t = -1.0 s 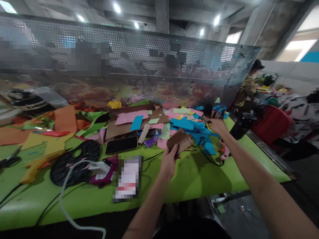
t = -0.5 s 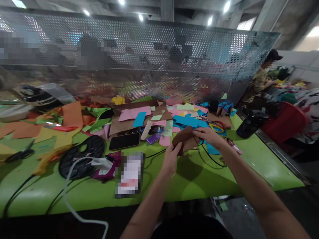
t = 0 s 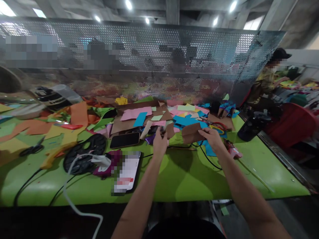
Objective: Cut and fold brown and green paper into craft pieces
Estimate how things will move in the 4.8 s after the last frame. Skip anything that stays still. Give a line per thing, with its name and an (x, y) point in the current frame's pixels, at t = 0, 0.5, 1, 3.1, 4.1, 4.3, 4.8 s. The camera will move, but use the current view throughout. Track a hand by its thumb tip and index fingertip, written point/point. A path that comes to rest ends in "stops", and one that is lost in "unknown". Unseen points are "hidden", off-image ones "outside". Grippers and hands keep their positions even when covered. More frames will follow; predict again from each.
red and yellow scissors: (215, 127) (215, 127) (211, 124) hidden (208, 167) (208, 166) (211, 167)
brown paper sheet: (191, 133) (192, 134) (183, 135) (177, 135) (178, 137) (180, 139) (184, 143)
left hand: (168, 133)/(162, 126) (189, 137)/(194, 131) (180, 131)/(179, 127) (174, 130)/(176, 128) (174, 130)/(176, 128) (175, 131)/(177, 129) (179, 133)/(181, 132)
right hand: (198, 131)/(199, 134) (197, 134)/(196, 128) (211, 124)/(211, 122) unknown

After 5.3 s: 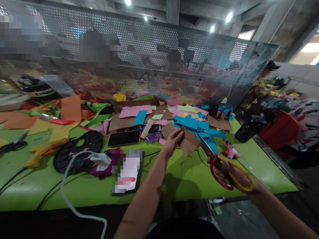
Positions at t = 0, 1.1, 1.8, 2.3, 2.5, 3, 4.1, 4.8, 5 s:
red and yellow scissors: (220, 164) (220, 164) (217, 164) (217, 163) (217, 164) (216, 163) (215, 162) (212, 128) (210, 126)
brown paper sheet: (189, 142) (192, 145) (193, 146) (194, 147) (195, 148) (196, 150) (195, 149) (187, 137) (187, 137)
left hand: (184, 132)/(185, 132) (189, 136)/(189, 136) (190, 137)/(190, 138) (191, 138)/(191, 139) (192, 139)/(192, 139) (194, 141)/(194, 141) (193, 141)/(194, 141) (182, 130)/(182, 131) (182, 131)/(181, 132)
right hand: (223, 163)/(211, 165) (220, 161)/(209, 164) (217, 159)/(212, 165) (218, 160)/(210, 163) (216, 160)/(211, 164) (216, 158)/(210, 163) (216, 157)/(211, 163) (212, 129)/(211, 125) (210, 125)/(209, 120)

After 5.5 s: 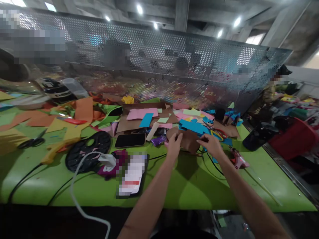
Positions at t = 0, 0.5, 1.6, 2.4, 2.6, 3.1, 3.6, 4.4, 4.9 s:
brown paper sheet: (190, 141) (198, 141) (189, 138) (193, 141) (194, 142) (197, 139) (199, 138) (190, 134) (193, 137)
left hand: (183, 133)/(182, 138) (183, 134)/(181, 131) (190, 139)/(187, 135) (191, 141)/(190, 140) (192, 141)/(191, 140) (195, 143)/(195, 140) (199, 144)/(198, 142) (193, 138)/(191, 138) (194, 142)/(192, 137)
right hand: (197, 140)/(199, 143) (209, 139)/(206, 138) (211, 134)/(212, 139) (201, 144)/(197, 137) (201, 146)/(196, 141) (200, 140)/(201, 142) (201, 139)/(204, 142) (194, 149)/(193, 134) (201, 141)/(196, 138)

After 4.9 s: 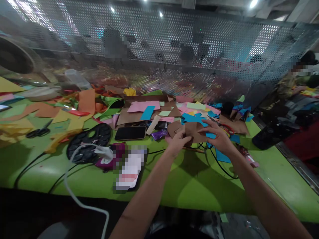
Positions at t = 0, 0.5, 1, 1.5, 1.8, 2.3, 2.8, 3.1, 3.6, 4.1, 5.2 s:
brown paper sheet: (195, 132) (201, 131) (202, 134) (204, 135) (205, 136) stops
left hand: (196, 138)/(194, 132) (197, 136)/(196, 136) (203, 140)/(204, 134) (202, 139)/(203, 136) (202, 140)/(202, 135) (199, 137)/(198, 142) (199, 139)/(199, 143) (200, 141)/(198, 147) (198, 139)/(197, 144) stops
right hand: (204, 137)/(198, 133) (201, 138)/(202, 138) (206, 134)/(209, 137) (206, 134)/(209, 133) (206, 135)/(209, 131) (208, 134)/(210, 133) (208, 134)/(210, 133) (205, 136)/(207, 134) (203, 137)/(207, 133) (201, 139)/(201, 135) unknown

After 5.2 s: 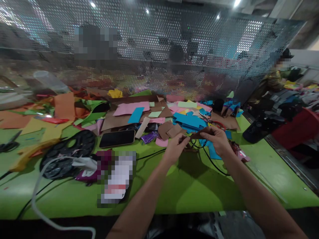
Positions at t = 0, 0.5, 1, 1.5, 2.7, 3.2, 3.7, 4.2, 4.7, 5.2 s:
red and yellow scissors: (213, 125) (213, 125) (213, 125) (213, 125) (211, 124) (216, 132) (209, 144) (206, 148) (208, 148) (210, 147)
brown paper sheet: (199, 135) (197, 134) (198, 134) (194, 137) (182, 130) (181, 128) (181, 127) (183, 128) stops
left hand: (190, 138)/(189, 143) (190, 138)/(190, 139) (190, 139)/(189, 140) (191, 140)/(192, 142) (182, 131)/(181, 133) (180, 130)/(180, 132) (179, 129)/(179, 132) (181, 131)/(181, 133) (181, 131)/(181, 135) (183, 132)/(183, 135)

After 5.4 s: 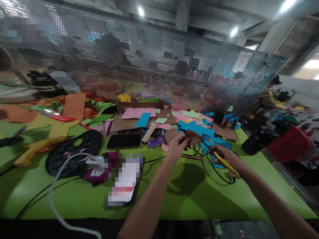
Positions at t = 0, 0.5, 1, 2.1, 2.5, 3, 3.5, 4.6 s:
red and yellow scissors: (216, 155) (218, 156) (217, 157) (217, 158) (216, 158) (216, 135) (209, 136) (207, 140)
brown paper sheet: (193, 137) (194, 139) (196, 141) (198, 146) (198, 146) (193, 140) hidden (196, 144)
left hand: (191, 139)/(190, 142) (191, 139)/(190, 143) (193, 142)/(191, 147) (197, 145)/(195, 150) (198, 145)/(193, 151) (190, 138)/(191, 141) unknown
right hand: (211, 161)/(209, 154) (213, 164)/(210, 155) (212, 166)/(210, 155) (210, 163)/(210, 155) (210, 162)/(209, 156) (215, 136)/(215, 132) (203, 134)/(204, 131) (201, 145)/(205, 135)

